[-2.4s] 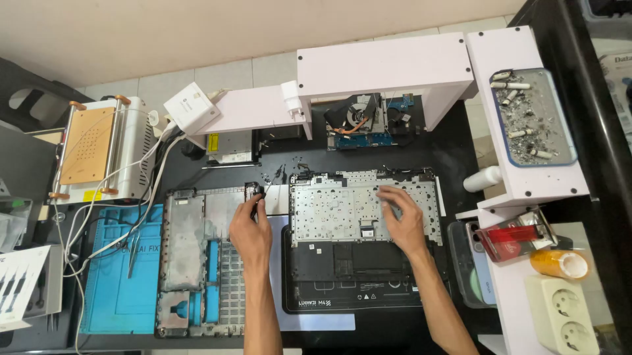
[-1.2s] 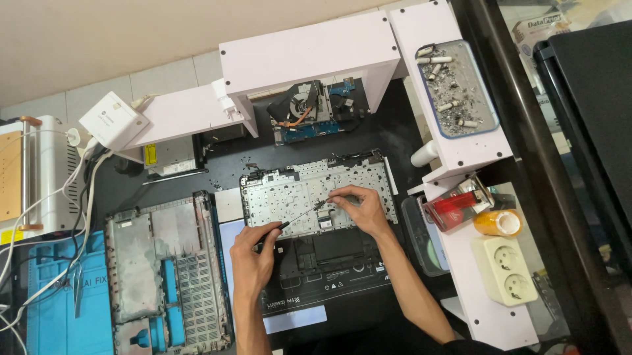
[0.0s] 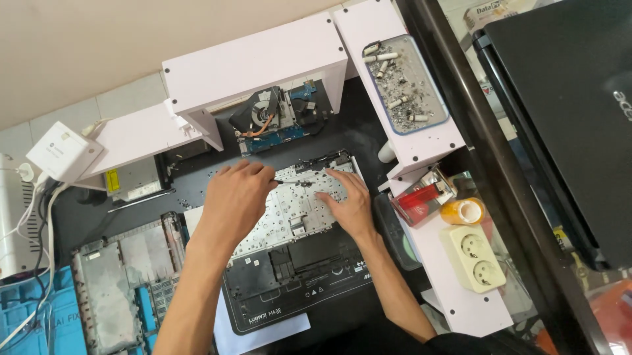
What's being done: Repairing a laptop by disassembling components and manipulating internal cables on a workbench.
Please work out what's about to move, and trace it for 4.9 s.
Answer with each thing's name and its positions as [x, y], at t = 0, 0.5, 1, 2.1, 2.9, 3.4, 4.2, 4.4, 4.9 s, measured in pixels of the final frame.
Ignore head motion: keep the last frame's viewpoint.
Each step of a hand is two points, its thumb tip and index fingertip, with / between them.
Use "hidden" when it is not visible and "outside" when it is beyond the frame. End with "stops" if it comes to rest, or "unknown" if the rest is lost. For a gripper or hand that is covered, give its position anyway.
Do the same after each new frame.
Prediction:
black-handled precision screwdriver: [278, 181] [315, 156] hidden hidden hidden hidden hidden hidden hidden
left hand: [273, 184]/[265, 183] [299, 152]/[305, 149] [312, 146]/[315, 146] [319, 144]/[320, 147] [323, 144]/[323, 147] [330, 138]/[329, 132] [348, 140]/[346, 140] [341, 142]/[341, 139] [347, 136]/[345, 133]
right hand: [318, 195]/[328, 171] [331, 192]/[333, 175] stops

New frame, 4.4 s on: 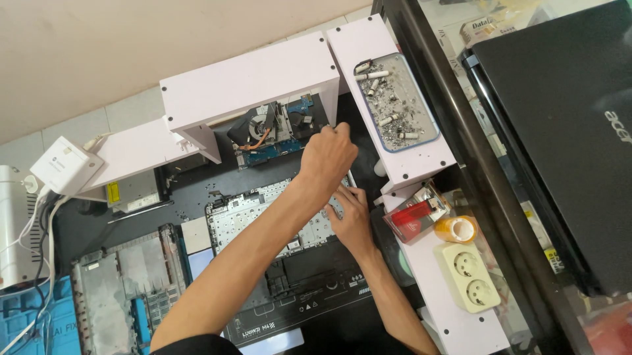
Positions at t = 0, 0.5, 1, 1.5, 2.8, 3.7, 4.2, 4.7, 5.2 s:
black-handled precision screwdriver: hidden hidden hidden [270, 199] [261, 241] [269, 236] stops
left hand: [336, 155]/[336, 153] [341, 150]/[340, 148] [314, 156]/[315, 153] [254, 197]/[251, 196] [239, 235]/[242, 242] [249, 232]/[250, 238] [250, 231]/[252, 234] [252, 230]/[253, 239] [248, 233]/[253, 247]
right hand: [327, 207]/[328, 190] [326, 207]/[329, 189] [326, 206]/[330, 191] [333, 212]/[332, 198] [333, 243]/[331, 224] [341, 234]/[338, 228] stops

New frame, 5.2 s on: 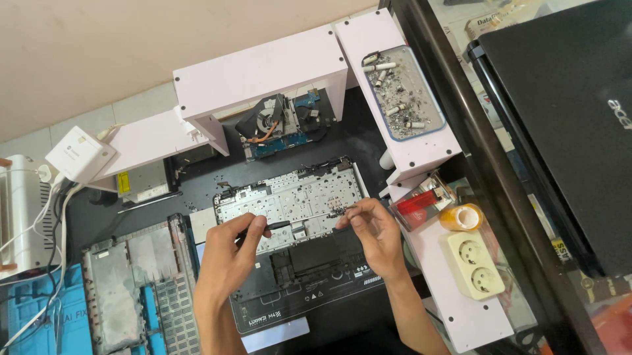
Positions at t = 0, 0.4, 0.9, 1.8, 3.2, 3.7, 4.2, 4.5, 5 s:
black-handled precision screwdriver: [282, 224] [282, 227] [280, 226] [300, 171] hidden hidden hidden [300, 181] [277, 214]
left hand: [261, 218]/[266, 233] [262, 219]/[266, 238] [262, 218]/[261, 234] [295, 169]/[286, 168] [326, 150]/[333, 145] [332, 148]/[330, 148] [307, 151]/[315, 141] [290, 182]/[286, 180] [264, 215]/[262, 214]
right hand: [353, 218]/[351, 217] [360, 211]/[352, 212] [354, 214]/[358, 210] [339, 201]/[350, 183] [340, 208]/[341, 198] [340, 208]/[340, 199] [343, 207]/[344, 195] [346, 203]/[347, 187] [347, 209]/[342, 203]

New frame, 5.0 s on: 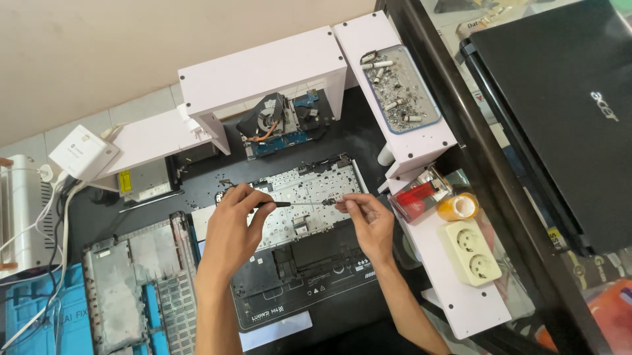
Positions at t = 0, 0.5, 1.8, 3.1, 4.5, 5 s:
black-handled precision screwdriver: [283, 204] [279, 222] [285, 224] stops
left hand: [271, 205]/[269, 204] [267, 220]/[264, 220] [273, 228]/[272, 219] [275, 230]/[272, 224] stops
right hand: [349, 203]/[344, 197] [338, 221]/[329, 211] [336, 228]/[334, 221] [334, 228]/[332, 221] [330, 232]/[328, 227] [338, 224]/[340, 220]

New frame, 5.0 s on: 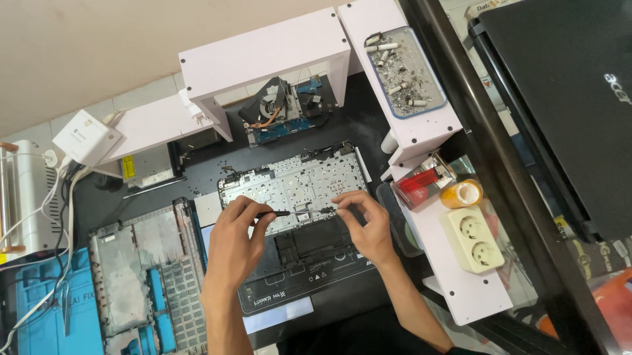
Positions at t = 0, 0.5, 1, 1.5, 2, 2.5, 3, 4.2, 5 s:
black-handled precision screwdriver: [282, 213] [292, 203] [303, 191] [311, 149] hidden hidden hidden hidden [285, 177]
left hand: [272, 215]/[268, 211] [278, 206]/[275, 202] [291, 193]/[286, 188] [306, 150]/[298, 151] [319, 131]/[315, 130] [323, 129]/[329, 125] [333, 129]/[334, 123] [350, 128]/[350, 126] [273, 175]/[271, 175]
right hand: [339, 210]/[341, 207] [360, 196]/[357, 194] [359, 192]/[359, 191] [349, 189]/[356, 174] [336, 196]/[337, 189] [338, 195]/[337, 188] [337, 195]/[337, 189] [338, 197]/[337, 191] [340, 193]/[342, 180]

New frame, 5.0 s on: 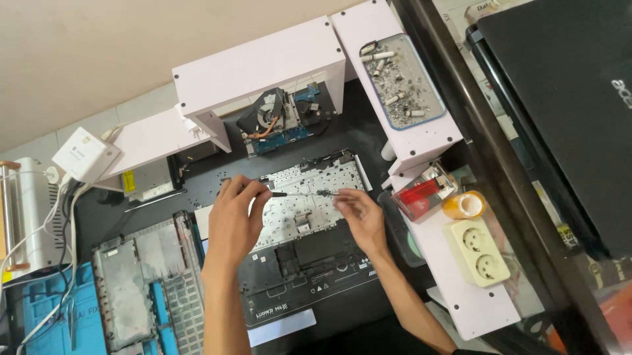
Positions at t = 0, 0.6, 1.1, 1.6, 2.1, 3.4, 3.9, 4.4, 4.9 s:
black-handled precision screwdriver: [279, 194] [259, 237] [248, 241] [249, 236] [153, 236] [169, 213] [249, 206] stops
left hand: [268, 193]/[265, 193] [246, 237]/[246, 236] [238, 246]/[239, 247] [242, 245]/[244, 245] [144, 236]/[151, 231] [151, 215]/[165, 213] [229, 203]/[242, 205] [232, 205]/[246, 206] [228, 208]/[242, 209]
right hand: [339, 205]/[340, 192] [317, 227]/[314, 223] [330, 214]/[327, 208] [320, 213]/[319, 205] [293, 225]/[287, 206] [298, 224]/[297, 202] [307, 207]/[305, 197] stops

